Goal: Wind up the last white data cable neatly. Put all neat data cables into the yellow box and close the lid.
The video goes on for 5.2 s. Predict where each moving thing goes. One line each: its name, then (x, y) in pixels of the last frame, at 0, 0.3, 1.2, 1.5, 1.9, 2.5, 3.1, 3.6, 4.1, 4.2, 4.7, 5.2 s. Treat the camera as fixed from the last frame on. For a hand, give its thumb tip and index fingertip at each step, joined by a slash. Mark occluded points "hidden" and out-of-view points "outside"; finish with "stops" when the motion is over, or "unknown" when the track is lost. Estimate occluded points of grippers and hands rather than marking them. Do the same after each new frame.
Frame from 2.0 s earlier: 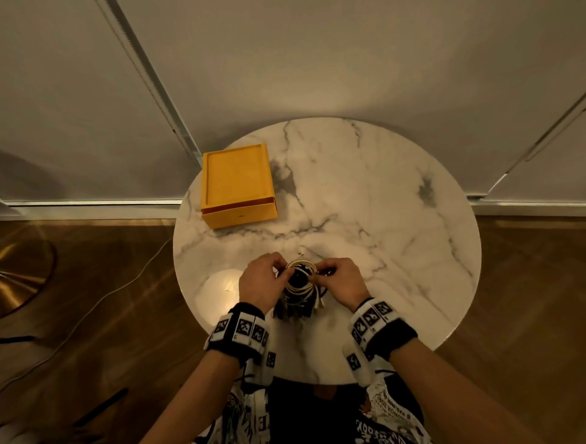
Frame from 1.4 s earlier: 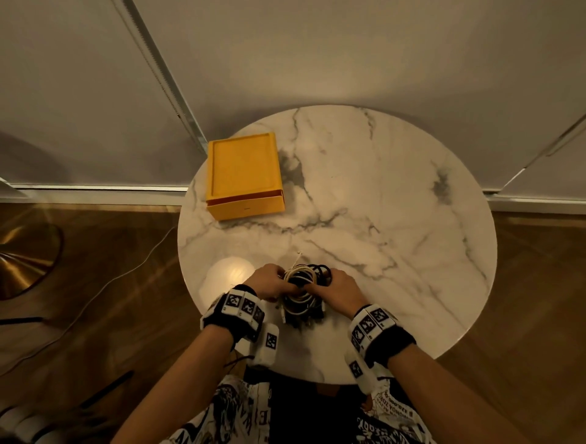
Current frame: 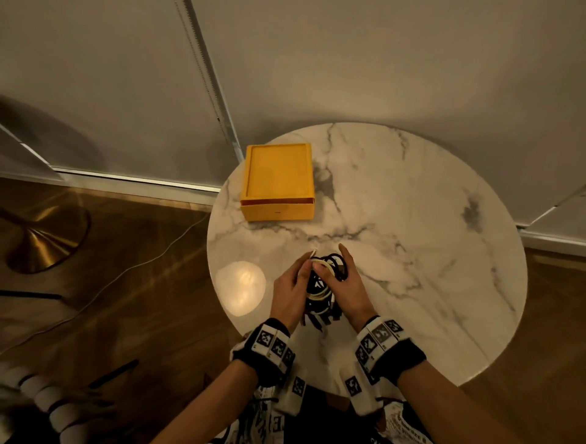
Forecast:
bundle of coiled black and white cables: (322, 287) (317, 269) (347, 295) (367, 262) (352, 240) (333, 234) (330, 235) (336, 244) (336, 245) (336, 244) (331, 282) (324, 310)
yellow box with sliding drawer: (278, 180) (278, 180) (286, 189) (307, 216) (322, 227) (320, 224) (317, 236) (318, 245) (319, 247) (320, 247) (326, 244) (326, 244)
left hand: (308, 261)/(314, 252) (302, 248)/(309, 235) (295, 226)/(297, 213) (319, 255)/(332, 254) (328, 271)/(338, 270) (333, 274)/(339, 267) (334, 309)/(338, 306) (339, 335)/(341, 334) (328, 346)/(339, 339) (329, 338)/(336, 332) (322, 273)/(315, 245) (321, 315)/(317, 288)
right hand: (318, 264)/(339, 244) (307, 252)/(318, 237) (347, 276)/(355, 271) (371, 239)/(372, 235) (352, 220)/(354, 218) (331, 216)/(335, 214) (329, 215)/(333, 215) (329, 226)/(331, 221) (329, 224)/(333, 220) (331, 225)/(334, 221) (323, 262)/(325, 254) (317, 300)/(325, 283)

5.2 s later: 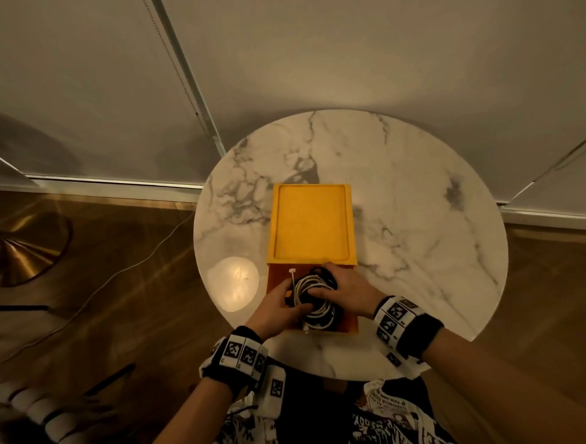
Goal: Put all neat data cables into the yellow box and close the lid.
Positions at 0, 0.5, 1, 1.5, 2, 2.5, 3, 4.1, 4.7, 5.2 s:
bundle of coiled black and white cables: (315, 298) (309, 289) (309, 290) (311, 287) (306, 285) (293, 278) (299, 274) (325, 251) stops
yellow box with sliding drawer: (311, 236) (311, 236) (311, 236) (311, 236) (315, 231) (314, 231) (313, 230) (312, 222) (310, 215) (309, 215)
left hand: (312, 304)/(307, 277) (307, 291)/(297, 273) (307, 301)/(310, 276) (307, 299)/(308, 295) (312, 249)/(307, 219) (311, 244)/(308, 226) (304, 282)/(312, 247) (313, 244)/(308, 217) (312, 240)/(311, 217) (312, 239)/(311, 217)
right hand: (308, 289)/(314, 272) (313, 312)/(317, 269) (312, 309)/(317, 274) (308, 318)/(305, 284) (306, 309)/(305, 288) (310, 293)/(313, 287) (308, 293)/(305, 265) (339, 301)/(348, 303) (328, 292)/(324, 301) (321, 279)/(318, 282)

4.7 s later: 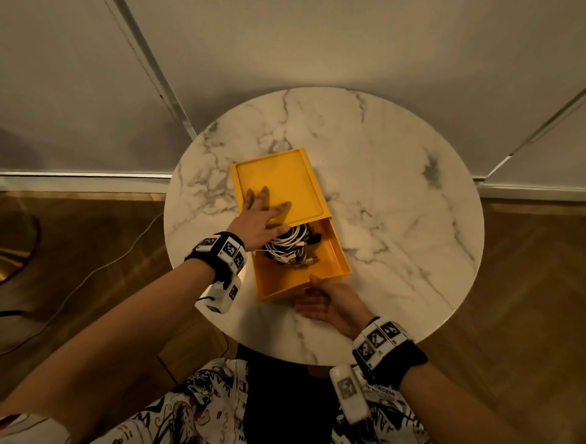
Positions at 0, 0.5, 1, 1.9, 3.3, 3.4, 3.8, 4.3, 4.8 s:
yellow box with sliding drawer: (283, 201) (282, 201) (278, 196) (277, 188) (282, 181) (281, 180) (282, 178) (281, 177) (277, 175)
left hand: (289, 227)/(287, 203) (288, 225)/(287, 203) (291, 240)/(284, 199) (270, 267)/(264, 210) (256, 230)/(254, 200) (254, 228)/(254, 200) (253, 221)/(252, 198) (237, 212)/(233, 208) (241, 202)/(234, 190)
right hand: (306, 280)/(303, 289) (299, 267)/(296, 269) (298, 246)/(295, 254) (316, 255)/(301, 202) (318, 227)/(318, 202) (318, 223)/(319, 204) (319, 216)/(320, 202) (315, 207)/(320, 182) (309, 204)/(318, 183)

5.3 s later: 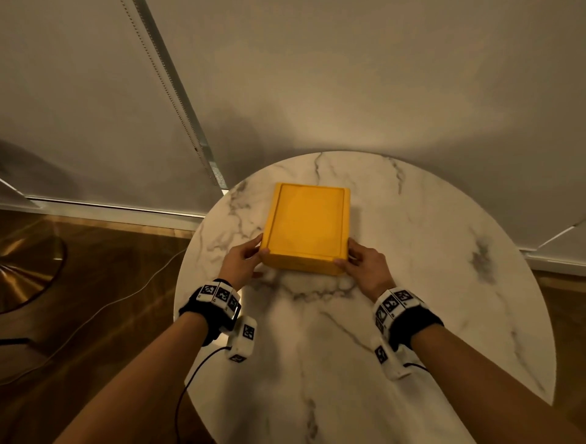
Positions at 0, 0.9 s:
right hand: (335, 259)/(343, 238) (341, 260)/(348, 251)

